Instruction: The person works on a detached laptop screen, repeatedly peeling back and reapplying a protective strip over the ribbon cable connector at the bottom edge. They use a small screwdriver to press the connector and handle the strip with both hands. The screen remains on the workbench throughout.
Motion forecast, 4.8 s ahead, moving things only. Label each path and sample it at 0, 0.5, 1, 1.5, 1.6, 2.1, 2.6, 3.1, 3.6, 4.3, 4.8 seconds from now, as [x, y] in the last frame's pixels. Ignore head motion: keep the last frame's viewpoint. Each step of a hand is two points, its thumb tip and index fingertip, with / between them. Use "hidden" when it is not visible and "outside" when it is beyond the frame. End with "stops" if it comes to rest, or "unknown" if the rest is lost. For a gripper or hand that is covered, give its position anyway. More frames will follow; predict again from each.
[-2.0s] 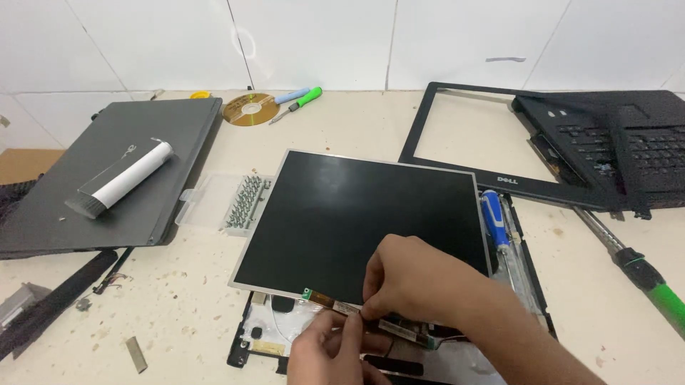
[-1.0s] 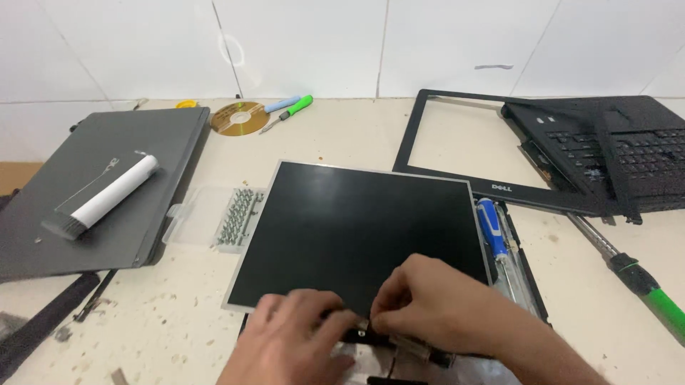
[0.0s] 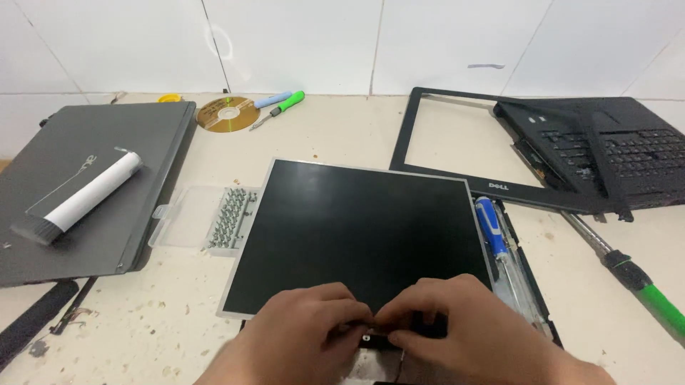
narrow circuit board strip with protective film and white labels: [377, 338] [366, 339] [366, 337] [361, 338] [360, 338] [361, 337] [358, 340] stops
left hand: [362, 331]/[375, 323] [342, 329]/[365, 329] [345, 332]/[348, 335] [338, 327]/[339, 338] [339, 326]/[337, 338] [334, 328]/[335, 343] [334, 333]/[343, 333] [341, 325]/[335, 340] [334, 325]/[330, 348] [333, 351]/[319, 343] [359, 331]/[337, 336]
right hand: [390, 338]/[370, 328] [381, 338]/[368, 328] [383, 349]/[366, 339] [384, 350]/[364, 338] [383, 350]/[365, 338] [373, 357]/[375, 346] [371, 351]/[375, 349] [376, 344]/[373, 341] [372, 346]/[378, 341] [364, 350]/[377, 346] [361, 347]/[378, 346]

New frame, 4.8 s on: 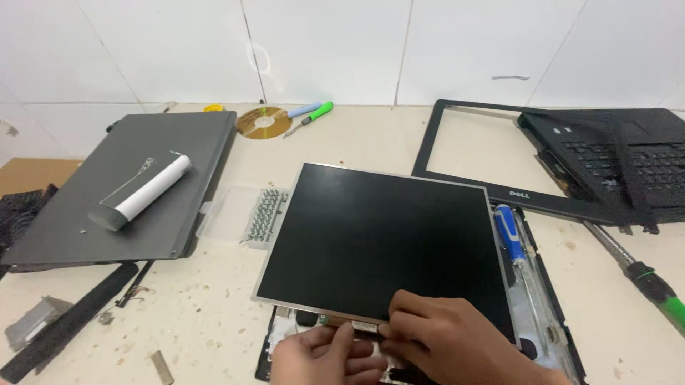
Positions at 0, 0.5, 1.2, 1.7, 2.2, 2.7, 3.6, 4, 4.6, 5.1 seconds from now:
narrow circuit board strip with protective film and white labels: [377, 329] [378, 328] [379, 329] [388, 336] [394, 340] [395, 338] [394, 338] [395, 337] [395, 331] [394, 337]
left hand: [381, 323]/[361, 327] [380, 316]/[360, 314] [352, 334]/[329, 324] [380, 342]/[369, 346] [387, 345]/[378, 340] [388, 347]/[382, 339] [391, 348]/[387, 336] [391, 343]/[386, 334] [389, 329]/[383, 325] [384, 336]/[386, 331]
right hand: [383, 338]/[398, 339] [384, 337]/[396, 340] [384, 336]/[392, 351] [386, 335]/[407, 356] [390, 310]/[405, 348] [388, 324]/[413, 348] [394, 296]/[393, 340] [396, 295]/[390, 337] [400, 341]/[386, 336] [400, 346]/[385, 341]

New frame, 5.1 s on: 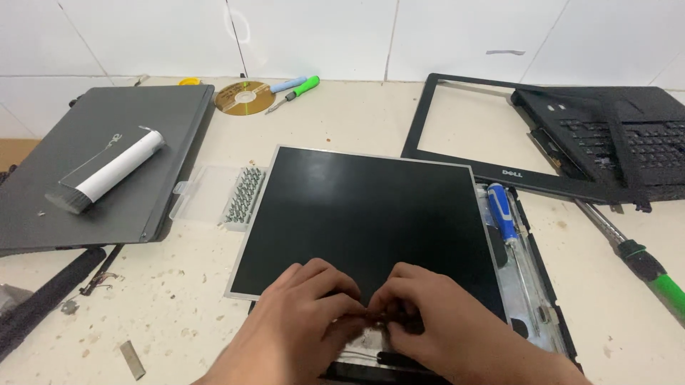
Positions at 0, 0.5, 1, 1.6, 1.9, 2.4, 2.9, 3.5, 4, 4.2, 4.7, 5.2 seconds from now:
left hand: [367, 319]/[369, 313] [360, 318]/[365, 318] [362, 313]/[355, 321] [359, 318]/[365, 316] [337, 326]/[369, 318] [342, 323]/[365, 320] [343, 308]/[361, 315] [341, 315]/[362, 321] [348, 315]/[363, 322] [348, 317]/[365, 324] [344, 321]/[351, 329] [343, 316]/[360, 322]
right hand: [384, 327]/[369, 324] [388, 329]/[375, 327] [393, 323]/[374, 322] [392, 327]/[376, 329] [389, 327]/[373, 331] [387, 332]/[378, 332] [388, 324]/[382, 329] [389, 330]/[379, 333] [382, 333]/[388, 335] [379, 339]/[386, 338] [385, 337]/[387, 339] [393, 331]/[383, 332]

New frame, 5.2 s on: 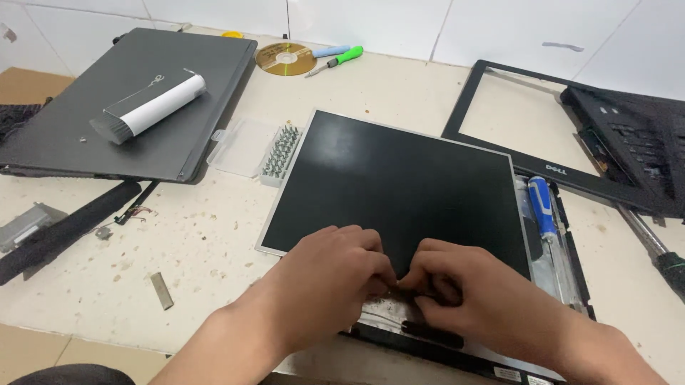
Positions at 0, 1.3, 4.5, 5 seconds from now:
narrow circuit board strip with protective film and white labels: [405, 292] [409, 291] [374, 270] [382, 279]
left hand: [375, 282]/[390, 291] [389, 284]/[394, 271] unknown
right hand: [422, 304]/[413, 304] [415, 311]/[402, 281] [359, 264]/[359, 266] [348, 261]/[347, 268]

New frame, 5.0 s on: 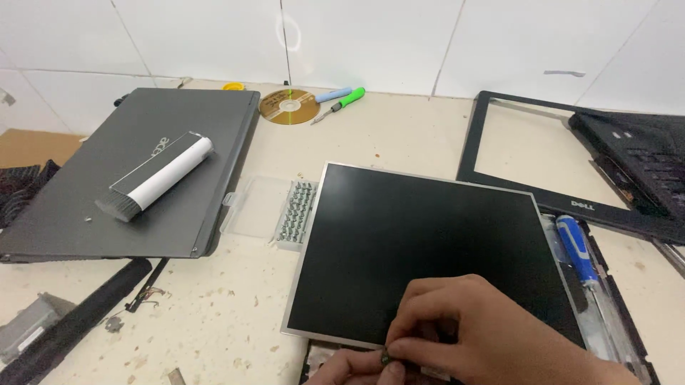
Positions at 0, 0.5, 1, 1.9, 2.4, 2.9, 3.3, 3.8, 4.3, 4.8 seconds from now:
narrow circuit board strip with protective film and white labels: [430, 371] [430, 372] [446, 368] [471, 374] outside outside outside outside stops
right hand: [389, 350]/[388, 358] [388, 345]/[392, 349] [396, 337]/[403, 349] [405, 326]/[409, 338] [413, 334]/[416, 347] [419, 341]/[425, 365] [421, 342]/[428, 367] [427, 348]/[433, 372] [425, 340]/[420, 359] [423, 338]/[436, 367]

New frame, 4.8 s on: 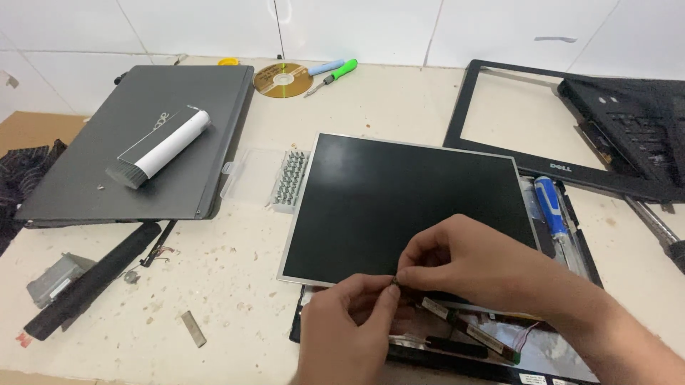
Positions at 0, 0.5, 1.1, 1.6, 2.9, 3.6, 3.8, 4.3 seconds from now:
left hand: [395, 291]/[402, 288] [396, 292]/[403, 291] [399, 293]/[402, 291] [397, 294]/[401, 290] [397, 291]/[399, 292] [406, 255]/[404, 259] [399, 250]/[400, 254] [392, 251]/[398, 256]
right hand: [395, 277]/[406, 300] [396, 279]/[403, 303] [400, 281]/[404, 303] [398, 279]/[402, 302] [397, 280]/[398, 296] [401, 272]/[395, 291] [413, 261]/[410, 281] [433, 247]/[435, 271]

